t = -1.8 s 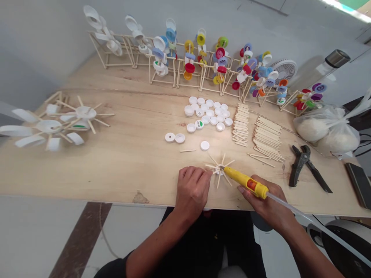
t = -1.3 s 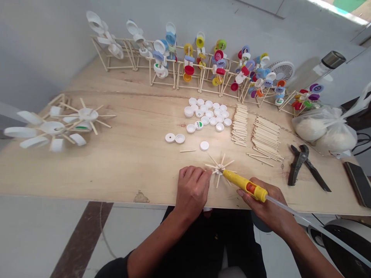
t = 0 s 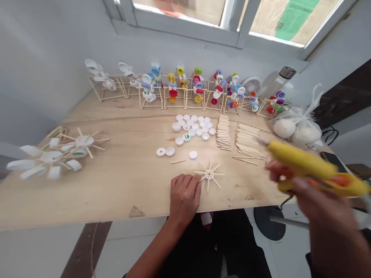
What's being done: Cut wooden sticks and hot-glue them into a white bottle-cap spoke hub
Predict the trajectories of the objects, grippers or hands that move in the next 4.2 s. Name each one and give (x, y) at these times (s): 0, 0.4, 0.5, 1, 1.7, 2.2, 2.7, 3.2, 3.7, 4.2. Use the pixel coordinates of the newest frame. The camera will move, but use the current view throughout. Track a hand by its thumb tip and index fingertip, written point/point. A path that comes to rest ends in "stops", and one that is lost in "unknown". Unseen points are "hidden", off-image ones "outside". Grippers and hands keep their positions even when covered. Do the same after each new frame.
yellow hot glue gun: (307, 167) (344, 148) (321, 151) (286, 158) (287, 161) stops
white bottle cap with center hole: (161, 152) (161, 152) (161, 152) (161, 152) (161, 152) (161, 152) (183, 152) (213, 151) (211, 173) (211, 173)
right hand: (293, 175)/(280, 166) (306, 156)/(298, 151) (298, 157)/(295, 154) (291, 164)/(290, 159) (298, 167)/(298, 156) (201, 153)/(198, 148) (157, 156)/(157, 153) (209, 154)/(209, 152) (214, 179)/(212, 175) (213, 179)/(209, 170)

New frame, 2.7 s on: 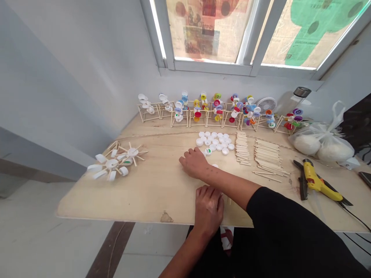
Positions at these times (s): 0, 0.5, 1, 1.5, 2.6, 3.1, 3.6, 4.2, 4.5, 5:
bottle-cap hub with wooden spokes: (231, 187) (230, 187) (230, 186) (229, 187) (229, 187) (232, 189) (235, 203) (234, 213) stops
white bottle cap with center hole: (207, 163) (235, 163) (233, 185) (232, 185) (232, 185) (235, 185) (238, 198) (239, 211) (238, 213) (238, 214)
left hand: (219, 197)/(224, 194) (220, 195)/(224, 194) (222, 194)/(225, 192) (222, 194)/(225, 192) (222, 194)/(225, 194) (215, 199)/(219, 194) (233, 212)/(228, 198) (230, 224)/(226, 208) (231, 228)/(226, 211) (231, 228)/(227, 213)
right hand: (185, 166)/(184, 164) (232, 165)/(232, 163) (237, 190)/(235, 187) (235, 191)/(231, 181) (234, 189)/(231, 189) (239, 190)/(235, 191) (243, 202)/(237, 199) (246, 220)/(241, 217) (247, 224)/(242, 222) (249, 226)/(241, 223)

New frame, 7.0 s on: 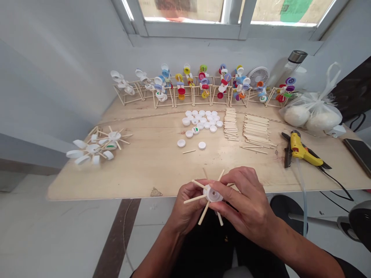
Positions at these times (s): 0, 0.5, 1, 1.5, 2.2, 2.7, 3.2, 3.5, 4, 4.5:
bottle-cap hub with wooden spokes: (210, 193) (212, 191) (210, 186) (211, 180) (207, 179) (171, 177) (143, 168) (137, 151) (133, 141) (133, 141)
white bottle cap with center hole: (214, 194) (219, 192) (215, 185) (214, 182) (207, 182) (170, 178) (142, 169) (137, 150) (133, 140) (133, 140)
left hand: (211, 200)/(210, 186) (211, 196)/(210, 183) (208, 189)/(206, 179) (209, 191)/(207, 175) (203, 189)/(200, 175) (160, 181)/(161, 172) (133, 173)/(130, 171) (132, 152)/(125, 151) (143, 178)/(145, 166) (214, 179)/(223, 150)
right hand: (214, 199)/(207, 185) (219, 197)/(216, 185) (215, 189)/(213, 180) (217, 185)/(212, 174) (221, 200)/(212, 170) (210, 203)/(208, 220) unknown

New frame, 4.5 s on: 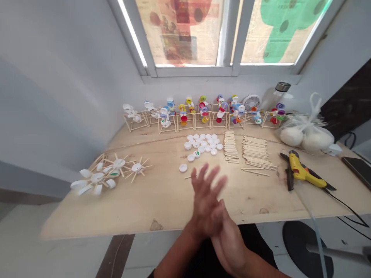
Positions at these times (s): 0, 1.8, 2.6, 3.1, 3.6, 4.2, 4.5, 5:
left hand: (219, 210)/(224, 179) (198, 191)/(195, 181) (198, 193)/(196, 181) (201, 190)/(200, 179) stops
right hand: (220, 204)/(198, 192) (333, 183)/(345, 170) (363, 185)/(364, 185) (306, 202)/(296, 200) (356, 195)/(354, 191) (359, 168)/(353, 158) outside outside

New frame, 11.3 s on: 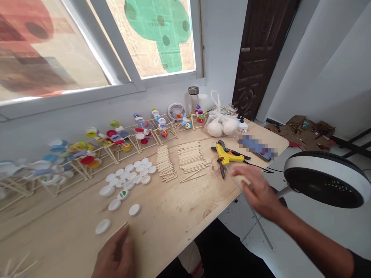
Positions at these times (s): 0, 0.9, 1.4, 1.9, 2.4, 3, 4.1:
left hand: (127, 239)/(127, 229) (127, 243)/(130, 228) (126, 244)/(130, 230) (122, 241)/(123, 228) (134, 213)/(132, 204) (130, 218)/(134, 207) unknown
right hand: (245, 184)/(231, 171) (174, 215)/(166, 216) (174, 217)/(166, 218) (172, 218)/(165, 219) (173, 217)/(165, 219) (172, 217)/(164, 220) (273, 152)/(268, 144)

